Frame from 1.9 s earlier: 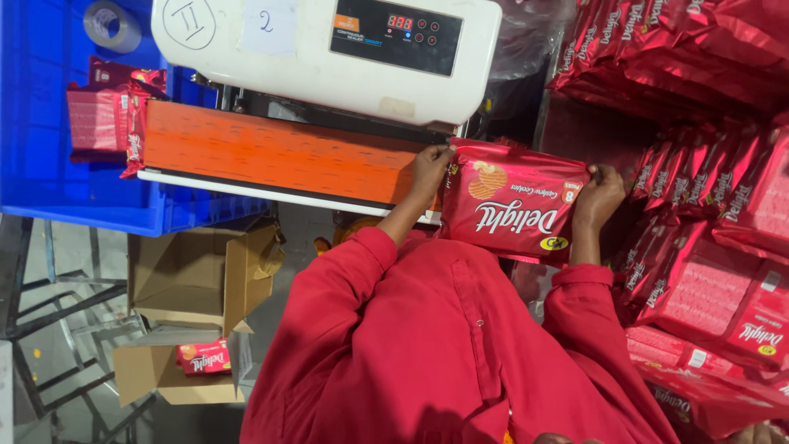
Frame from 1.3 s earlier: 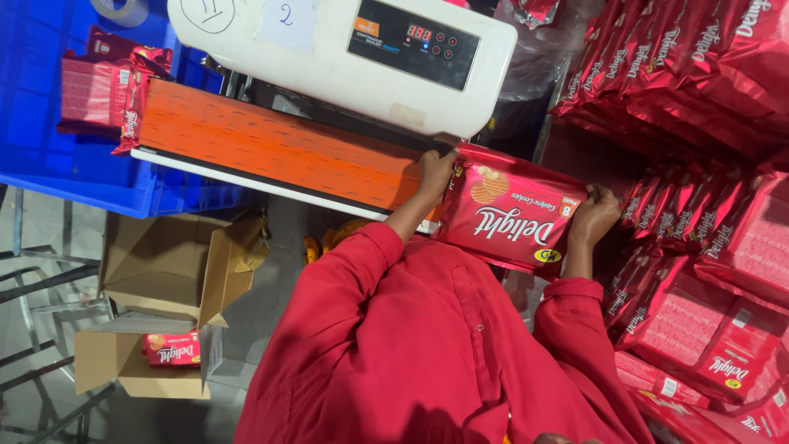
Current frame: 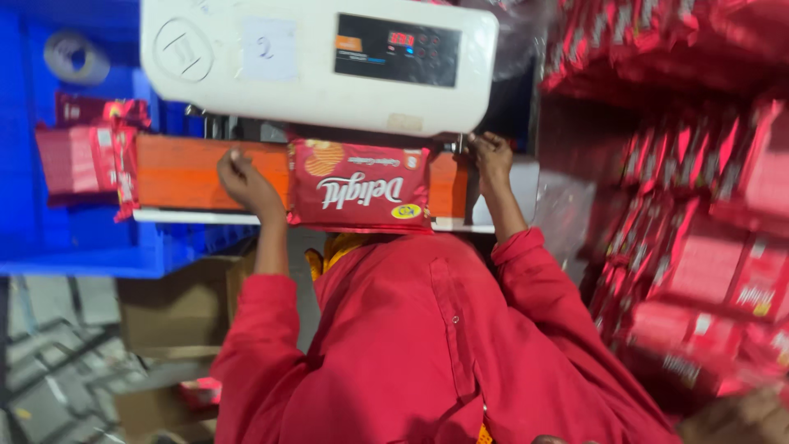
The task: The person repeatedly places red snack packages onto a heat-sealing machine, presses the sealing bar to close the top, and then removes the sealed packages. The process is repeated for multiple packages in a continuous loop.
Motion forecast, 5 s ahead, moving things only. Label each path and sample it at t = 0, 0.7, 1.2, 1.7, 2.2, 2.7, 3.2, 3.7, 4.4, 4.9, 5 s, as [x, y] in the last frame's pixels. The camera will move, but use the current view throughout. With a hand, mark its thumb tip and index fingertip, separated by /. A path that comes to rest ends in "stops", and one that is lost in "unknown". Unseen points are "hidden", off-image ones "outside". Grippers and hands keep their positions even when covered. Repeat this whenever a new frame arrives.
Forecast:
red Delight cookie package: [690, 376] [642, 330] [631, 306] [603, 256] [565, 236] [559, 234] [555, 232] [557, 235] [505, 243] [511, 231] [513, 231]
left hand: [234, 151]/[238, 145] [428, 177]/[436, 171] [402, 183]/[413, 177] [425, 198]/[434, 191] [497, 224]/[497, 159] [485, 204]/[493, 167] [486, 174]/[485, 169] [471, 166]/[477, 164] [442, 173]/[432, 178] [444, 168]/[436, 175] [445, 166]/[438, 173]
right hand: [466, 130]/[479, 124] [623, 341]/[652, 341] [681, 353]/[686, 352] [619, 250]/[623, 248] [546, 213]/[547, 212] [603, 266]/[623, 256] [616, 242]/[620, 237] [625, 237]/[624, 233] [572, 184]/[569, 180] [571, 178]/[568, 172] [572, 179]/[569, 170]

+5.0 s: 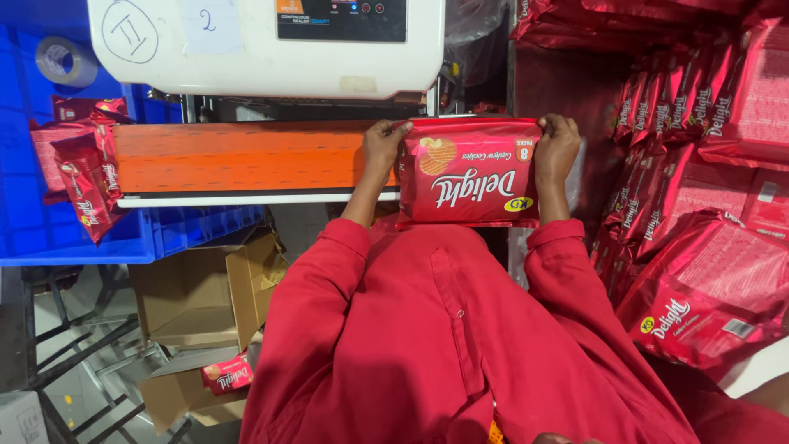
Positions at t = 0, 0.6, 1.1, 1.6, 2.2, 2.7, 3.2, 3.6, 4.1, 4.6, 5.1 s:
red Delight cookie package: [471, 171] [478, 155] [480, 140] [420, 148] [306, 155] [103, 178] stops
red Delight cookie package: hidden hidden hidden hidden hidden [717, 322] [717, 322] [717, 322] [717, 322] [681, 305] [700, 234]
left hand: [413, 120]/[407, 129] [429, 108]/[432, 108] [433, 90]/[428, 108] [372, 91]/[377, 96] [247, 98]/[252, 95] [255, 106]/[243, 87] [288, 121]/[284, 107] [305, 129]/[304, 115] [398, 129]/[407, 118] [386, 136]/[394, 124] [397, 144]/[404, 135]
right hand: [549, 119]/[545, 110] [577, 108]/[575, 100] [587, 88]/[584, 80] [530, 76]/[529, 68] [424, 73]/[430, 66] [544, 75]/[561, 72] outside [621, 131]/[638, 117] [780, 404]/outside [702, 322]/[697, 309] [756, 314]/[764, 302]

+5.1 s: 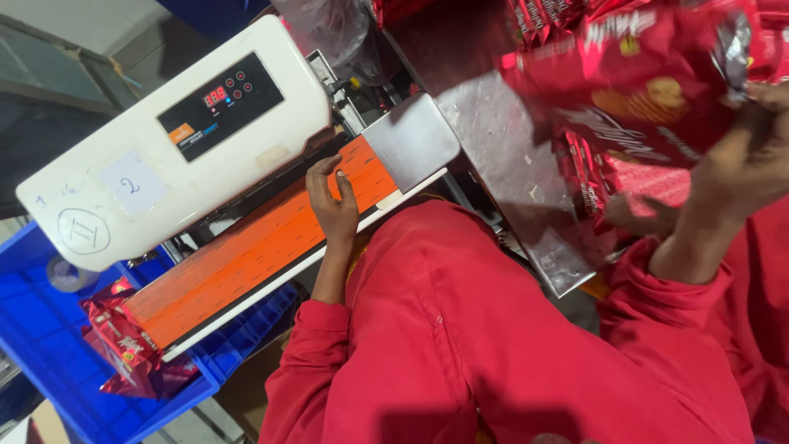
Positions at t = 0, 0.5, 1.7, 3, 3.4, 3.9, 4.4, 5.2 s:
red Delight cookie package: [629, 86] [513, 100] [406, 139] [405, 135] [404, 143] [413, 149] [391, 152] [407, 114]
left hand: [340, 172]/[340, 161] [364, 172]/[356, 158] [365, 166]/[340, 136] [343, 148]/[341, 135] [340, 149]/[341, 140] [348, 152]/[347, 144] [333, 171]/[335, 165] [363, 112]/[367, 109]
right hand: [747, 118]/[745, 104] [529, 94]/[526, 90] [495, 92]/[497, 65] [508, 76]/[508, 71] [524, 75]/[516, 72] [520, 71]/[520, 72] [530, 74]/[522, 70] [485, 34]/[478, 28]

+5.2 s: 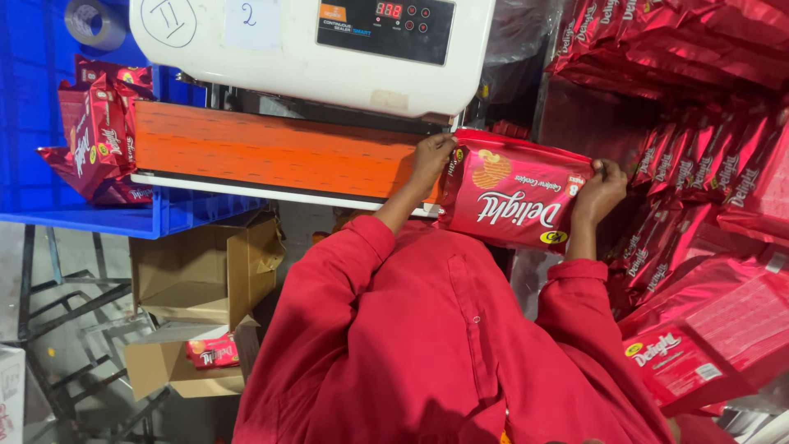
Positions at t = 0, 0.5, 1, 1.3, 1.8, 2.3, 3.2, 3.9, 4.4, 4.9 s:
red Delight cookie package: [515, 191] [515, 179] [466, 176] [416, 175] [151, 158] stops
red Delight cookie package: hidden hidden hidden hidden [697, 383] [697, 383] [663, 365] [603, 213] [575, 204] [508, 193]
left hand: [459, 133]/[463, 132] [457, 118]/[446, 136] [404, 116]/[404, 127] [353, 110]/[348, 120] [235, 130]/[238, 119] [367, 123]/[374, 111] [378, 140]/[385, 130] [372, 164]/[380, 156] [467, 205]/[469, 150] [459, 190]/[459, 147]
right hand: [601, 160]/[601, 152] [607, 145]/[605, 136] [561, 121]/[562, 116] [514, 117]/[509, 110] [464, 108]/[465, 107] [602, 297]/[609, 300] [702, 390]/[696, 382] [639, 239]/[641, 227] [604, 206]/[603, 206] [561, 241]/[584, 223]

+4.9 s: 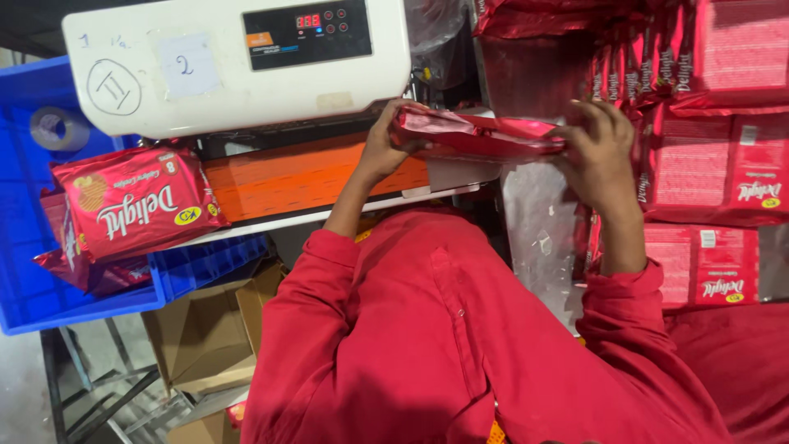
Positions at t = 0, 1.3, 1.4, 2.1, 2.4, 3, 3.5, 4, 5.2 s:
red Delight cookie package: [138, 200] [138, 200] [138, 200] [138, 200] [138, 200] [138, 200] [138, 200] [138, 200] [96, 190]
red Delight cookie package: [478, 133] [488, 128] [492, 127] [477, 139] [480, 139] [470, 159] [477, 153] [488, 132] [336, 157]
left hand: [432, 147]/[418, 106] [409, 112]/[412, 103] [404, 114]/[409, 105] [395, 111]/[399, 105] [390, 109]/[398, 105] [403, 120]/[395, 125] [407, 114]/[411, 115] [412, 93]/[410, 112] [208, 158]/[217, 152]
right hand: [543, 160]/[557, 133] [588, 129]/[588, 124] [600, 132]/[597, 126] [578, 129]/[577, 130] [581, 130]/[578, 127] [556, 101]/[551, 97] [547, 89]/[545, 86] [557, 71]/[552, 64] [401, 80]/[402, 76]

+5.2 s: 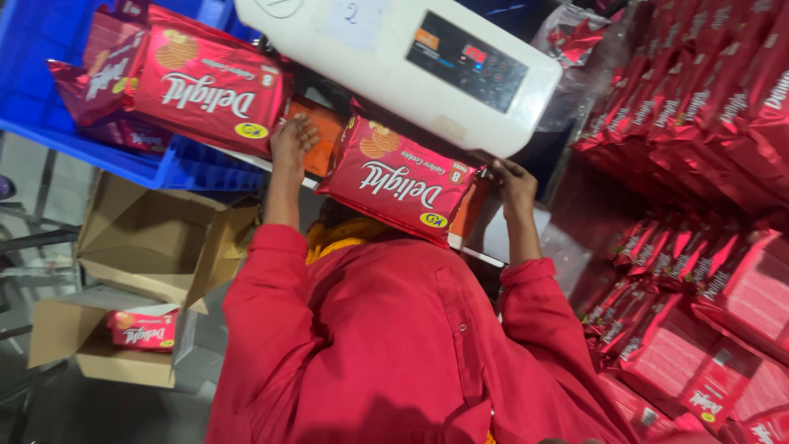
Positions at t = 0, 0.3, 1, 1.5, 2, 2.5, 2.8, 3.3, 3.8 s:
red Delight cookie package: [210, 84] [154, 59] [109, 33] hidden hidden hidden hidden hidden hidden
red Delight cookie package: [401, 176] [346, 150] [346, 150] [142, 47] outside [195, 14] stops
left hand: [298, 107]/[306, 106] [252, 108]/[263, 103] [107, 66]/[93, 69] [202, 95]/[129, 105] [30, 33]/outside [341, 42]/outside [436, 133]/[426, 87] [447, 156]/[449, 134] [428, 156]/[433, 136]
right hand: [494, 155]/[494, 151] [509, 178]/[511, 172] [492, 180]/[495, 178] [466, 158]/[471, 157] [503, 238]/[509, 234] outside outside outside outside

